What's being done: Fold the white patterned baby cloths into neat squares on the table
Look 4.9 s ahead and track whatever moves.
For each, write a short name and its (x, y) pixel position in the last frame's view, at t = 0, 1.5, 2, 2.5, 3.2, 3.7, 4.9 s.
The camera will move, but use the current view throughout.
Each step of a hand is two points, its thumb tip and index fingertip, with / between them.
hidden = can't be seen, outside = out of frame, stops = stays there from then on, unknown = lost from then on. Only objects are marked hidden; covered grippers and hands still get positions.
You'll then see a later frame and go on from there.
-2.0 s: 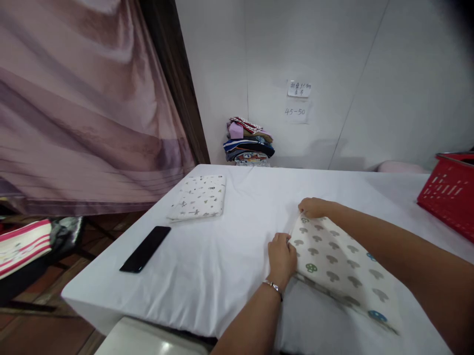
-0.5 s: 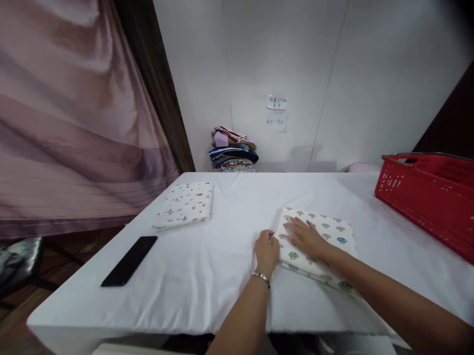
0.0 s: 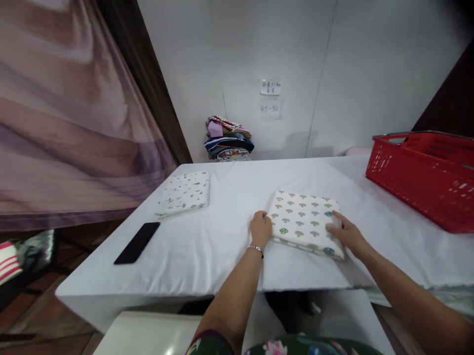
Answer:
white cloth with grey mushroom print: (305, 221) (324, 218) (323, 221) (332, 224) (331, 221) (329, 220) (327, 217)
left hand: (266, 219)/(267, 215) (343, 276)/(342, 255) (292, 213)/(285, 206) (292, 222)/(291, 218) (288, 226)/(289, 219) (288, 227)/(289, 219) (286, 221)/(284, 214)
right hand: (329, 224)/(333, 211) (362, 217)/(355, 210) (360, 217)/(352, 209) unknown

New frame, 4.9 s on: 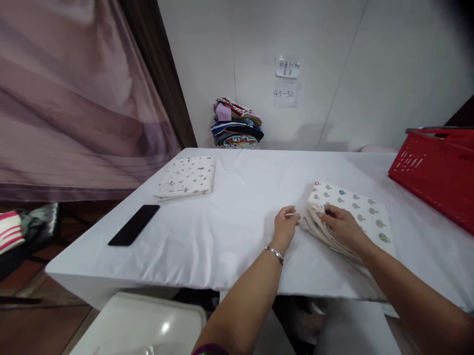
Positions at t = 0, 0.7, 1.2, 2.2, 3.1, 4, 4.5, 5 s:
white cloth with grey mushroom print: (350, 216) (350, 212) (348, 215) (348, 221) (344, 219) (306, 201) (309, 200) (310, 201)
left hand: (299, 216)/(296, 208) (310, 213)/(313, 214) (307, 219)/(305, 214) (305, 221)/(303, 214) (317, 214)/(301, 211) (286, 198)/(277, 199) (302, 223)/(302, 216) (303, 219)/(300, 222)
right hand: (318, 213)/(319, 216) (317, 215)/(314, 213) (314, 218)/(312, 222) (386, 240)/(390, 234) (365, 213)/(373, 208) (326, 200)/(330, 192) (338, 225)/(329, 220) (340, 225)/(331, 222)

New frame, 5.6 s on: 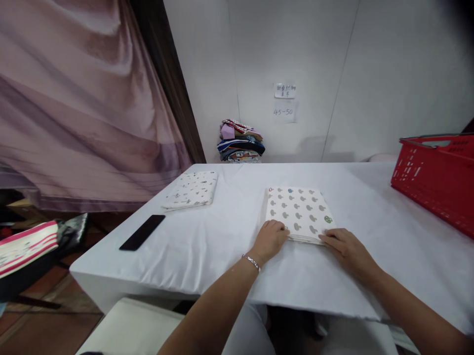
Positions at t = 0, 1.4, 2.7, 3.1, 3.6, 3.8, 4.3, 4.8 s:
white cloth with grey mushroom print: (298, 212) (296, 212) (297, 214) (298, 212) (299, 211) (299, 211) (300, 211) (310, 218)
left hand: (287, 236)/(289, 237) (294, 222)/(288, 209) (263, 235)/(270, 224) (267, 235)/(271, 224) (269, 236)/(272, 223) (268, 232)/(272, 225) (270, 224)/(265, 219) (288, 240)/(278, 228)
right hand: (328, 244)/(318, 238) (308, 228)/(307, 213) (338, 246)/(334, 236) (338, 244)/(336, 235) (339, 243)/(337, 233) (340, 243)/(337, 234) (330, 231)/(334, 225) (350, 231)/(350, 221)

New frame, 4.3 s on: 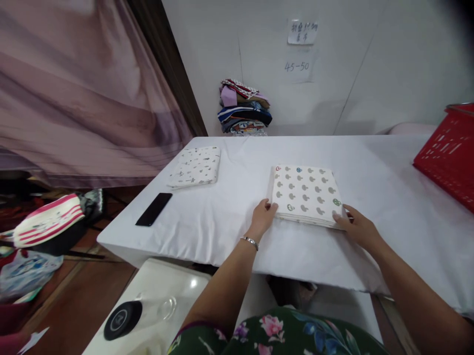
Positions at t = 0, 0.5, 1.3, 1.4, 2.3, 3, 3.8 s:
white cloth with grey mushroom print: (307, 193) (317, 200) (318, 199) (317, 199) (314, 198) stops
left hand: (275, 205)/(270, 199) (293, 221)/(282, 209) (272, 183)/(273, 174) (273, 181)/(275, 172) (275, 188)/(279, 188) (283, 194)/(282, 197) (282, 194)/(286, 194)
right hand: (336, 214)/(340, 207) (357, 214)/(359, 204) (300, 238)/(295, 220) (300, 238)/(296, 219) (300, 238)/(295, 220) (302, 236)/(297, 220) (288, 205)/(290, 198)

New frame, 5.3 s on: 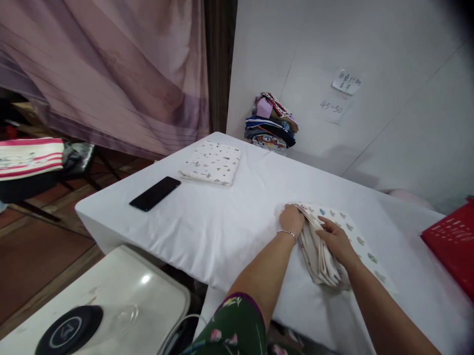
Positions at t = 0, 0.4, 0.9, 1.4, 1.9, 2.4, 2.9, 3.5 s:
left hand: (301, 211)/(296, 210) (300, 212)/(299, 211) (300, 210)/(298, 210) (298, 208)/(296, 211) (298, 211)/(297, 212) (302, 217)/(302, 218) (305, 221)/(304, 222) (305, 223)/(305, 225)
right hand: (318, 230)/(318, 217) (317, 231)/(315, 219) (322, 220)/(321, 214) (339, 215)/(343, 219) stops

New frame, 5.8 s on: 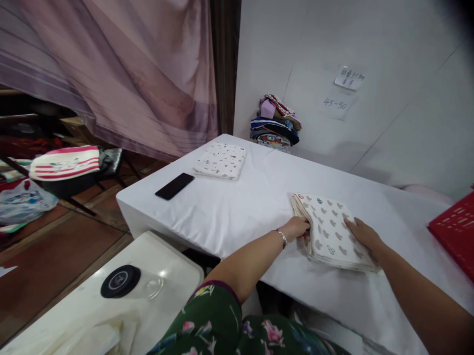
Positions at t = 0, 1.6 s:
left hand: (310, 227)/(315, 229) (307, 247)/(307, 251)

